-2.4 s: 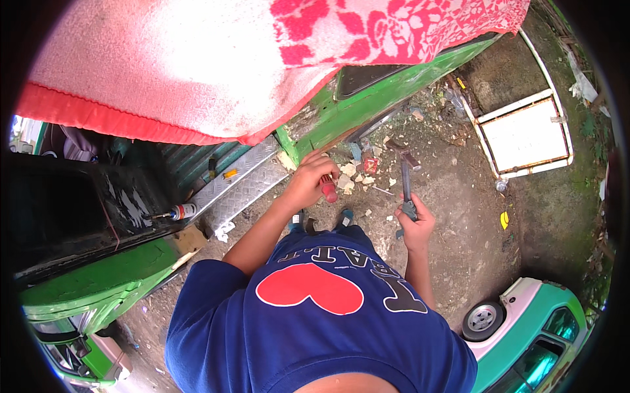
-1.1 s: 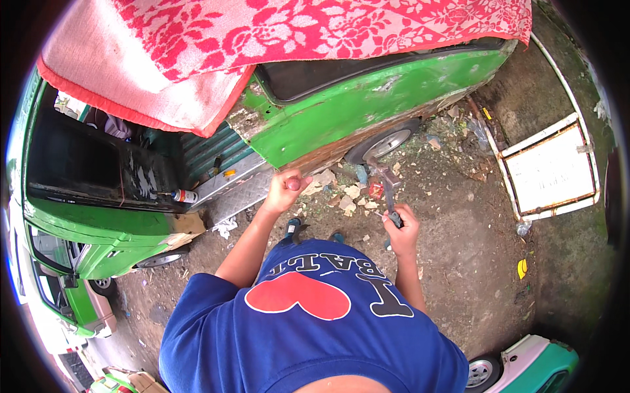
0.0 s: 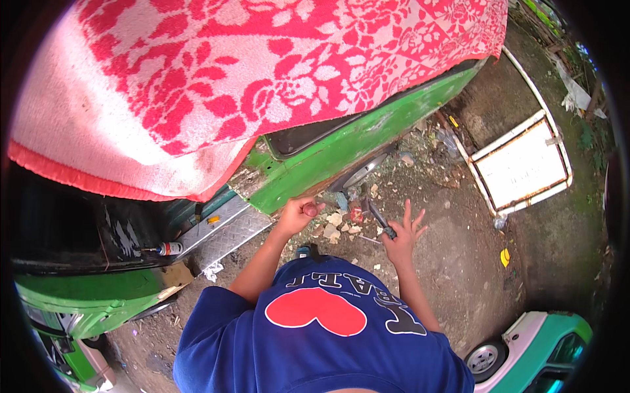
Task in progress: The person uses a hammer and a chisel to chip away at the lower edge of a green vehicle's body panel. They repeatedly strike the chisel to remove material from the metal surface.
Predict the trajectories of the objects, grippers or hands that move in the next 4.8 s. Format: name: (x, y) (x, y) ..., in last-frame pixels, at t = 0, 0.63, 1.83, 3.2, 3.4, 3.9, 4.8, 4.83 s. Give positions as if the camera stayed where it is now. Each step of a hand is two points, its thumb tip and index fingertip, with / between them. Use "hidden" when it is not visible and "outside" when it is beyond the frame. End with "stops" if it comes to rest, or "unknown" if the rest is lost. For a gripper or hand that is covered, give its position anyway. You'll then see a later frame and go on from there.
red-handled chisel: (308, 208) (327, 199) (425, 194) (466, 136) (464, 136) (457, 127) (454, 123) (454, 123)
metal hammer with dark grip: (380, 218) (405, 221) (466, 231) (489, 154) (486, 149) (476, 137) (475, 148) (475, 148)
left hand: (323, 208)/(309, 212) (344, 200)/(329, 204) (435, 199)/(429, 199) (471, 140)/(467, 138) (467, 138)/(465, 137) (461, 129)/(457, 126) (458, 123)/(455, 121) (457, 123)/(454, 121)
right hand: (385, 234)/(386, 228) (406, 239)/(408, 233) (463, 244)/(463, 241) (493, 162)/(490, 160) (491, 156)/(488, 154) (477, 145)/(476, 143) (476, 157)/(477, 155) (476, 157)/(476, 155)

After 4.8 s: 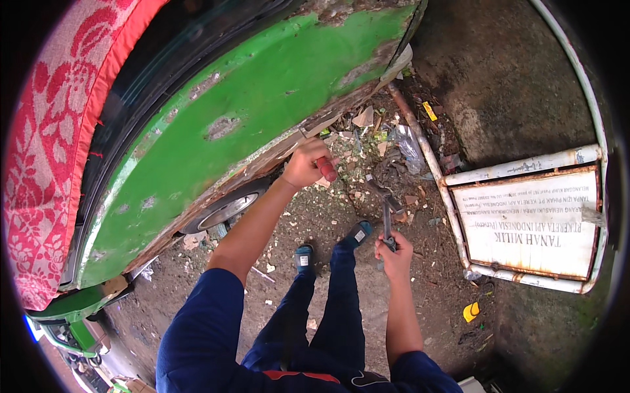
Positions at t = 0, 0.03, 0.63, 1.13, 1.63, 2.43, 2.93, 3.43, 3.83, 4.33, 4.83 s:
red-handled chisel: (323, 164) (323, 164) (317, 169) (320, 165) (334, 152) (329, 156) (330, 156) (328, 158) (326, 159) (322, 163) (324, 164)
metal hammer with dark grip: (387, 218) (387, 218) (381, 222) (381, 218) (390, 207) (379, 210) (382, 210) (382, 210) (376, 210) (360, 209) (373, 208)
left hand: (339, 163)/(326, 160) (338, 163)/(326, 160) (332, 164)/(314, 161) (335, 159)/(318, 157) (341, 150)/(332, 147) (341, 150)/(326, 150) (341, 151)/(327, 151) (339, 151)/(324, 151) (336, 150)/(322, 152) stops
right hand: (377, 241)/(380, 237) (377, 242)/(380, 237) (374, 245)/(375, 240) (374, 241)/(376, 236) (378, 223)/(383, 203) (373, 230)/(380, 211) (377, 229)/(382, 210) (376, 230)/(381, 211) (373, 230)/(379, 211) (359, 227)/(364, 208) (370, 228)/(376, 209)

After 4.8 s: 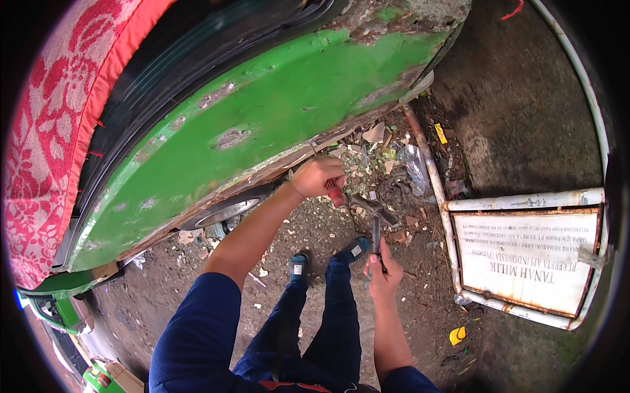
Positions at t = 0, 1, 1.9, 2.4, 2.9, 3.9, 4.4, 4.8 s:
red-handled chisel: (332, 188) (328, 180) (322, 195) (305, 202) (298, 202) (293, 208) (289, 204) (302, 197)
metal hammer with dark grip: (376, 237) (371, 236) (368, 241) (357, 246) (350, 247) (345, 245) (337, 247) (328, 233)
left hand: (345, 179)/(330, 179) (342, 169)/(326, 171) (338, 187)/(316, 185) (321, 190)/(301, 191) (313, 190)/(293, 192) (306, 195)/(290, 199) (302, 190)/(285, 194) (309, 181)/(295, 185)
right hand: (371, 257)/(379, 239) (362, 255)/(371, 236) (363, 260)/(371, 243) (354, 266)/(360, 248) (346, 268)/(353, 251) (341, 268)/(347, 250) (335, 270)/(341, 252) (331, 258)/(336, 239)

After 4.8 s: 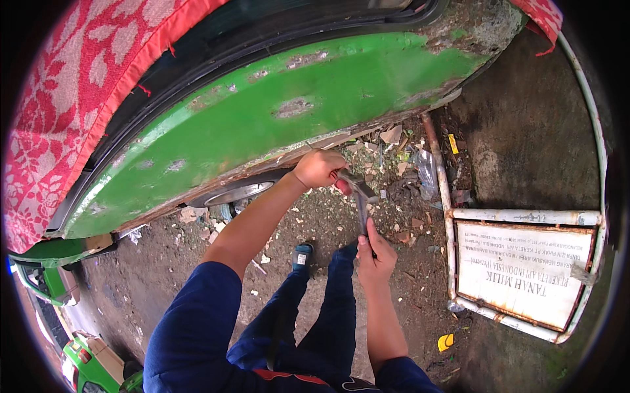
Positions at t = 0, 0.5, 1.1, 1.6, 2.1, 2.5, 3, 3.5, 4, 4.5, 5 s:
red-handled chisel: (338, 180) (338, 163) (344, 156) (347, 146) (350, 153) (344, 165) (330, 195) (328, 189) (329, 177) (342, 165) (347, 162)
metal hammer with dark grip: (363, 217) (376, 223) (392, 211) (412, 204) (391, 195) (385, 201) (388, 224) (383, 227) (383, 229) (382, 209) (418, 210)
left hand: (346, 166)/(332, 168) (345, 159)/(336, 159) (345, 156)/(345, 153) (351, 150)/(349, 146) (353, 156)/(347, 152) (349, 166)/(345, 162) (334, 192)/(330, 189) (333, 187)/(328, 183) (335, 175)/(332, 172) (339, 167)/(345, 162) (341, 167)/(347, 160)
right hand: (362, 242)/(371, 223) (364, 242)/(376, 223) (381, 232)/(394, 212) (393, 224)/(407, 204) (387, 221)/(398, 202) (381, 225)/(391, 207) (379, 246)/(388, 229) (375, 251)/(384, 232) (376, 253)/(384, 236) (381, 237)/(393, 216) (398, 227)/(409, 207)

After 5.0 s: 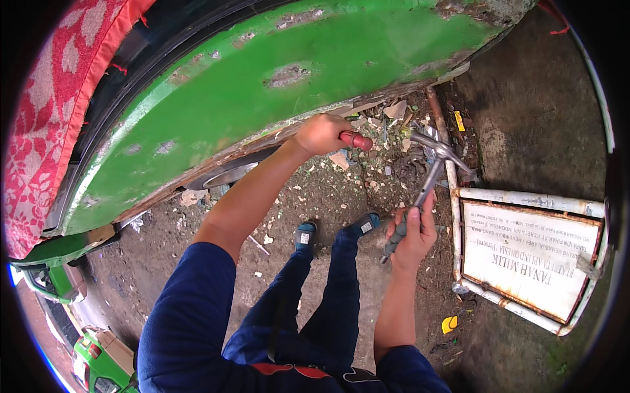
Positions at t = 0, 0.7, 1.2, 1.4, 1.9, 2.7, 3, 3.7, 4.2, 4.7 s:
red-handled chisel: (348, 138) (344, 157) (367, 153) (365, 152) (369, 142) (371, 145) (371, 139) (353, 158) (313, 168) (300, 168)
metal hammer with dark grip: (425, 189) (411, 200) (418, 215) (422, 214) (424, 207) (419, 194) (423, 197) (411, 200) (394, 206) (381, 205)
left hand: (342, 143)/(348, 136) (342, 158)/(341, 152) (372, 155)/(361, 147) (366, 153)/(362, 146) (369, 141)/(375, 136) (368, 143)/(378, 136) (370, 139)/(378, 133) (358, 153)/(357, 149) (328, 160)/(311, 160) (312, 160)/(300, 158)
right hand: (404, 208)/(415, 186) (403, 222)/(413, 203) (408, 236)/(416, 218) (412, 235)/(421, 217) (410, 226)/(419, 207) (409, 216)/(417, 196) (413, 217)/(421, 198) (402, 221)/(409, 201) (387, 231)/(393, 210) (373, 231)/(382, 208)

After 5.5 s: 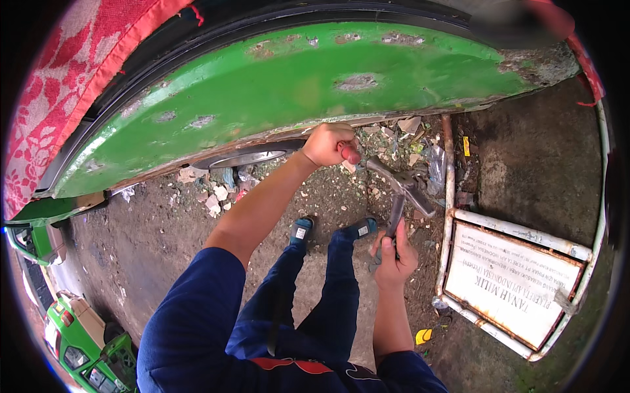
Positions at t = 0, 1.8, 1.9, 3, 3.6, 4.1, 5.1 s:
red-handled chisel: (345, 149) (309, 159) (308, 159) (309, 169) (300, 159) (298, 132) (300, 176)
metal hammer with dark grip: (395, 215) (365, 219) (362, 221) (381, 219) (381, 230) (321, 187) (359, 227)
left hand: (354, 146)/(345, 145) (325, 152)/(311, 155) (326, 143)/(310, 150) (321, 159)/(309, 159) (317, 143)/(305, 149) (308, 129)/(305, 131) (310, 166)/(300, 164)
right hand: (383, 237)/(395, 214) (358, 246)/(367, 225) (356, 246)/(364, 225) (378, 243)/(385, 223) (372, 255)/(382, 234) (328, 224)/(328, 199) (351, 252)/(363, 233)

